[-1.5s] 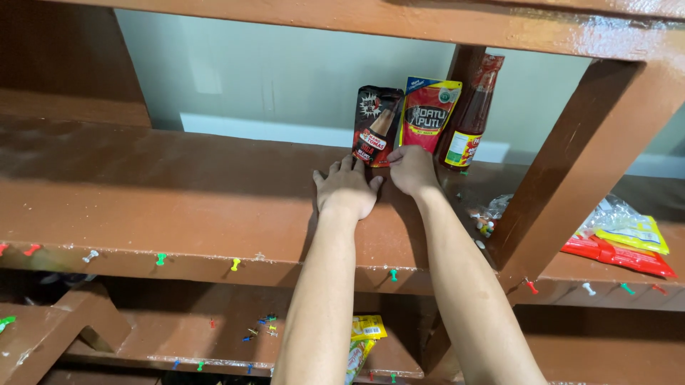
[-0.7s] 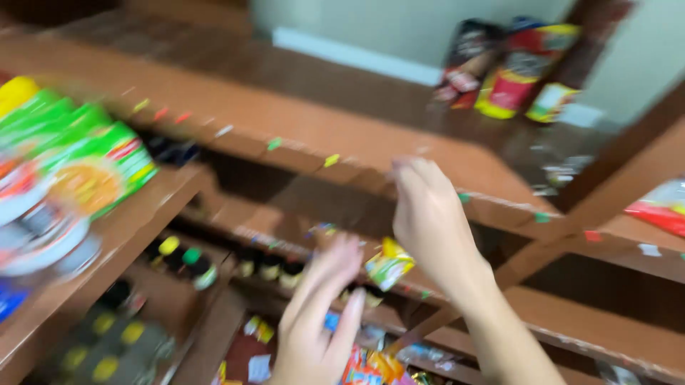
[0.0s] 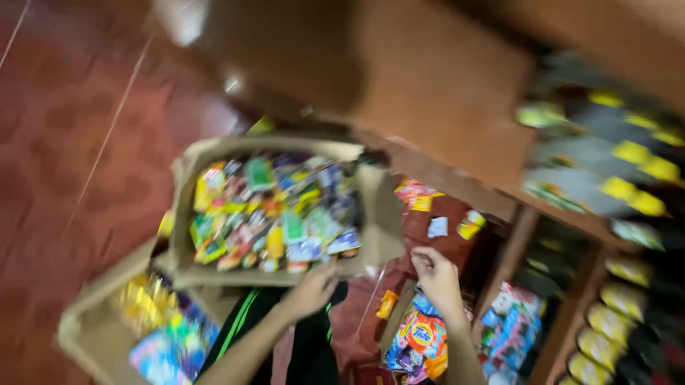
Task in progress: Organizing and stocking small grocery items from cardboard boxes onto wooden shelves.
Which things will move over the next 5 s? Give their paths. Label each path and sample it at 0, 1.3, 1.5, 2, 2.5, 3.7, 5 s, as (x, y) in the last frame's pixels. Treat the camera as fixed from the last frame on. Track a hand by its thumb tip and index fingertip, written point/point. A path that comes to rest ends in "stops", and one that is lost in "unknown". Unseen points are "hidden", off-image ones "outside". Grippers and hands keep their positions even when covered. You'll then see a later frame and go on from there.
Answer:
black and red Mang Tomas sauce pouch: hidden (256, 220) (240, 228) (252, 234) (364, 269) outside outside
left hand: (335, 282)/(340, 274) (254, 227)/(251, 218) (241, 217)/(248, 215) (249, 202)/(264, 200) (376, 235)/(384, 237) outside outside
right hand: (415, 259)/(415, 251) (263, 187)/(275, 181) (261, 216)/(257, 221) (252, 268)/(266, 247) (328, 291)/(365, 270) outside outside

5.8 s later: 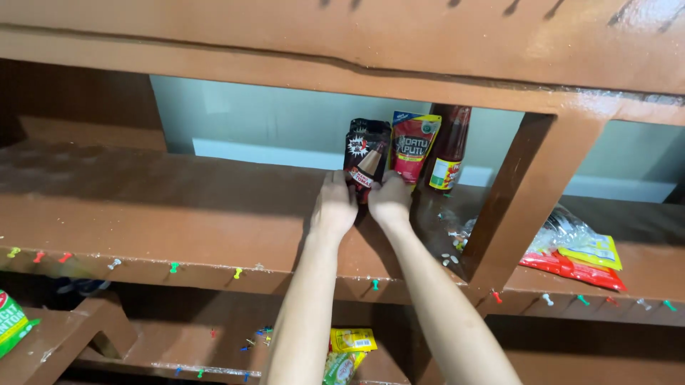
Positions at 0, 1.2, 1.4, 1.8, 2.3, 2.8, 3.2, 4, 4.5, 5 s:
black and red Mang Tomas sauce pouch: (365, 165) (367, 161) (370, 161) (374, 159) (369, 158) (401, 149) stops
left hand: (349, 188)/(346, 175) (350, 201)/(350, 170) (349, 202)/(349, 170) (348, 204)/(353, 170) (353, 201)/(353, 169) (350, 197)/(349, 180) outside/(288, 370) outside outside outside
right hand: (375, 183)/(383, 181) (370, 195)/(379, 175) (370, 195)/(379, 175) (369, 197)/(381, 176) (369, 199)/(378, 176) (374, 207)/(382, 188) outside outside outside outside

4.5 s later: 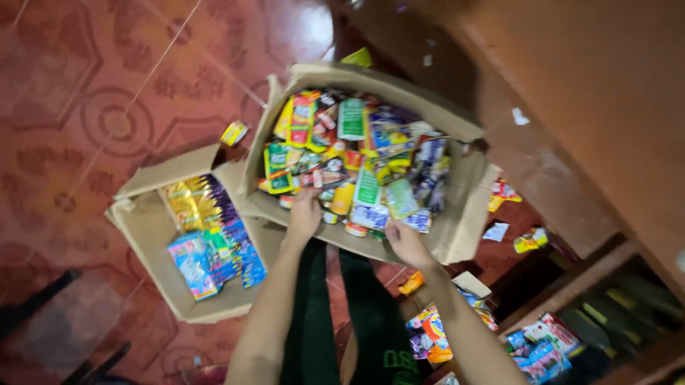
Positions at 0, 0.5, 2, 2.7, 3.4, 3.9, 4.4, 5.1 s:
black and red Mang Tomas sauce pouch: (322, 178) (333, 168) (384, 227) outside outside outside outside outside
left hand: (315, 200)/(319, 191) (320, 186)/(317, 183) (353, 213)/(352, 224) outside outside outside outside outside
right hand: (387, 229)/(387, 230) (356, 172)/(363, 156) (420, 226)/(419, 223) outside outside outside outside outside

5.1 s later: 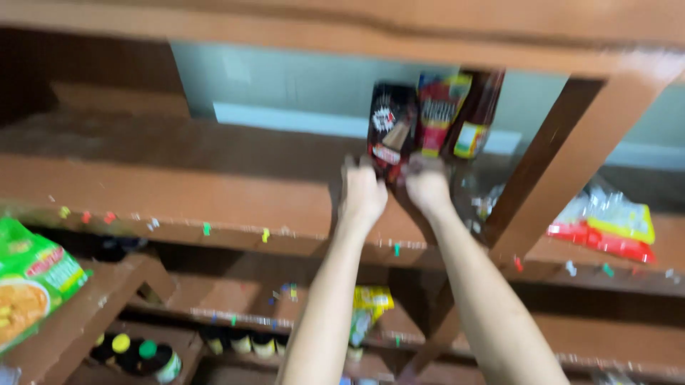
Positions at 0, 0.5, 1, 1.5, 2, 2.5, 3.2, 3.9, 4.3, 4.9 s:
black and red Mang Tomas sauce pouch: (392, 138) (394, 131) (390, 133) (387, 135) (386, 130) (380, 129) (379, 131) (419, 111) stops
left hand: (378, 178)/(369, 162) (370, 179)/(371, 165) (380, 188)/(373, 167) (372, 184)/(373, 169) (378, 183)/(375, 172) (385, 181)/(376, 168) (393, 176)/(370, 163) outside outside outside
right hand: (406, 166)/(405, 164) (404, 166)/(409, 166) (407, 166)/(408, 164) (394, 171)/(403, 173) (396, 172)/(396, 168) (403, 178)/(396, 166) (403, 179)/(399, 167) outside outside outside

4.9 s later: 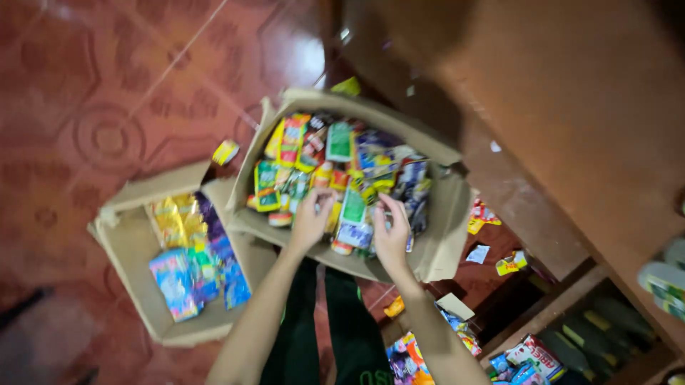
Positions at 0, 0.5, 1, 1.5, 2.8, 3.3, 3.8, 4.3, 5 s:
black and red Mang Tomas sauce pouch: (315, 140) (315, 140) (314, 156) (337, 192) outside hidden hidden hidden hidden
left hand: (332, 200)/(329, 194) (306, 155)/(304, 141) (309, 155)/(309, 145) (327, 190)/(333, 188) outside outside unknown
right hand: (378, 209)/(380, 196) (339, 163)/(341, 162) (329, 166)/(327, 170) (351, 213)/(350, 207) outside outside unknown

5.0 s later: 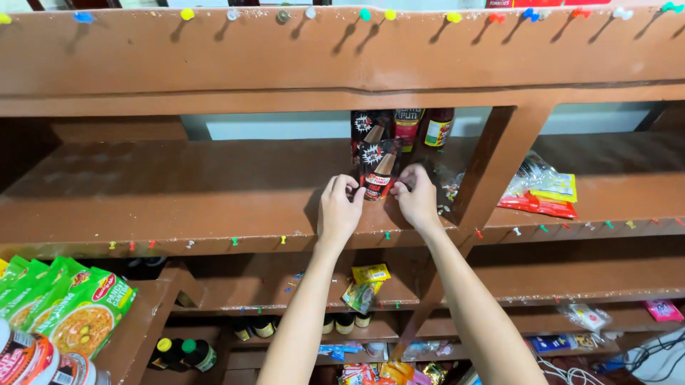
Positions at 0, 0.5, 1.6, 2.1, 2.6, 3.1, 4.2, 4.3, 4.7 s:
black and red Mang Tomas sauce pouch: (377, 169) (373, 172) (362, 179) (362, 178) stops
left hand: (362, 188)/(353, 184) (366, 202)/(361, 197) (367, 213)/(358, 185) (372, 211)/(361, 182) (369, 203)/(359, 181) (370, 201)/(355, 178) (361, 195)/(347, 185) (358, 215)/(347, 204) outside
right hand: (398, 182)/(401, 176) (392, 191)/(388, 190) (381, 204)/(376, 186) (382, 208)/(370, 183) (380, 209)/(373, 179) (374, 203)/(374, 175) (386, 200)/(392, 181) (383, 202)/(388, 188) (325, 361)/(314, 328)

